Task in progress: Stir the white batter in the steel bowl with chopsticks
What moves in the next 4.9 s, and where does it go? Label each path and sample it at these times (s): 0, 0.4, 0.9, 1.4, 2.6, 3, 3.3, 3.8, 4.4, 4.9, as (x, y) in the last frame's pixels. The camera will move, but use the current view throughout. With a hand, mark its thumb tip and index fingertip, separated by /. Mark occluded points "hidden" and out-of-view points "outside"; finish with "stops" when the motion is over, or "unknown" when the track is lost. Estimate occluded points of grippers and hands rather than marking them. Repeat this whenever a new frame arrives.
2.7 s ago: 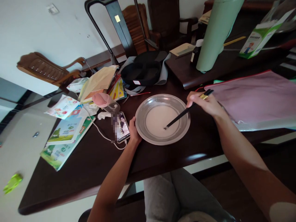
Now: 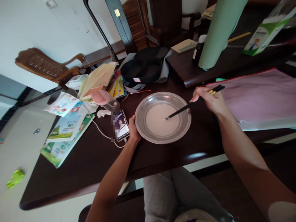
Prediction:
pair of black chopsticks with gold bands: (194, 102) (192, 104) (187, 109) (182, 109) (183, 110) (185, 110) (192, 105) (186, 110) (186, 104) (193, 103)
right hand: (194, 90)/(190, 102) (191, 92)/(188, 104) (187, 98)/(185, 107) (184, 101)/(182, 108) (184, 102)/(182, 109) (186, 100)/(184, 109) (192, 92)/(189, 105) (186, 100)/(183, 110) (187, 96)/(184, 105) (192, 92)/(189, 104)

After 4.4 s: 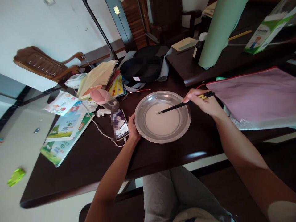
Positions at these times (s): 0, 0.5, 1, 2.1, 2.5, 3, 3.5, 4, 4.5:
pair of black chopsticks with gold bands: (186, 103) (193, 102) (189, 107) (190, 103) (189, 103) (193, 104) (187, 110) (181, 110) (183, 105)
right hand: (187, 95)/(184, 104) (192, 91)/(189, 103) (189, 96)/(186, 108) (191, 93)/(187, 104) (190, 93)/(187, 104) (193, 92)/(189, 105) (186, 99)/(184, 110) (183, 104)/(180, 111) (185, 99)/(182, 107)

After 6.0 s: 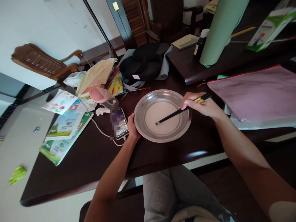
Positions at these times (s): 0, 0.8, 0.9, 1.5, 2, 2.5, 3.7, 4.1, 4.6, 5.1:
pair of black chopsticks with gold bands: (184, 109) (186, 109) (181, 107) (194, 103) (188, 107) (182, 109) (186, 108) (185, 108) (182, 106) (187, 102)
right hand: (184, 102)/(183, 110) (185, 100)/(184, 109) (182, 102)/(181, 109) (193, 90)/(190, 103) (187, 95)/(186, 106) (182, 103)/(181, 109) (185, 99)/(183, 108) (184, 100)/(183, 108) (183, 100)/(182, 107) (187, 94)/(185, 104)

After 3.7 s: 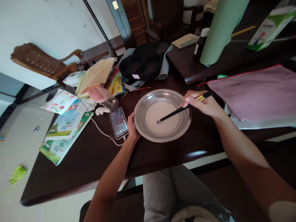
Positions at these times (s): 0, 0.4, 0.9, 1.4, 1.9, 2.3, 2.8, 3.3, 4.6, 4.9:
pair of black chopsticks with gold bands: (185, 107) (185, 108) (182, 106) (187, 101) (192, 104) (192, 105) (184, 108) (183, 105) (194, 101) (186, 102)
right hand: (185, 98)/(183, 107) (184, 99)/(183, 108) (183, 99)/(182, 106) (187, 94)/(185, 103) (191, 91)/(189, 104) (190, 93)/(187, 105) (184, 100)/(183, 108) (184, 99)/(183, 106) (193, 89)/(190, 102) (186, 95)/(185, 104)

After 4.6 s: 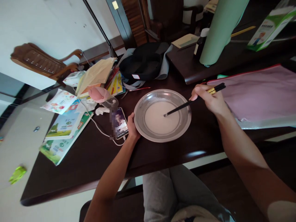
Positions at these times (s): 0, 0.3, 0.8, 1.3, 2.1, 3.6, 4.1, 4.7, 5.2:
pair of black chopsticks with gold bands: (194, 101) (186, 102) (194, 101) (190, 106) (189, 106) (194, 102) (187, 107) (188, 101) (194, 102)
right hand: (193, 89)/(190, 102) (186, 95)/(185, 104) (193, 89)/(190, 101) (188, 94)/(187, 105) (188, 95)/(186, 106) (193, 89)/(190, 102) (185, 97)/(185, 107) (188, 93)/(187, 102) (193, 89)/(190, 102)

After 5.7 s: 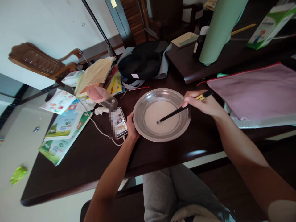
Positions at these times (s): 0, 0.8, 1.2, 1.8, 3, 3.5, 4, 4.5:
pair of black chopsticks with gold bands: (185, 107) (184, 109) (185, 108) (193, 101) (191, 105) (184, 108) (182, 105) (192, 101)
right hand: (184, 98)/(183, 107) (183, 100)/(183, 108) (184, 99)/(184, 107) (190, 90)/(188, 102) (188, 94)/(187, 105) (183, 102)/(183, 109) (182, 100)/(182, 107) (189, 91)/(188, 103)

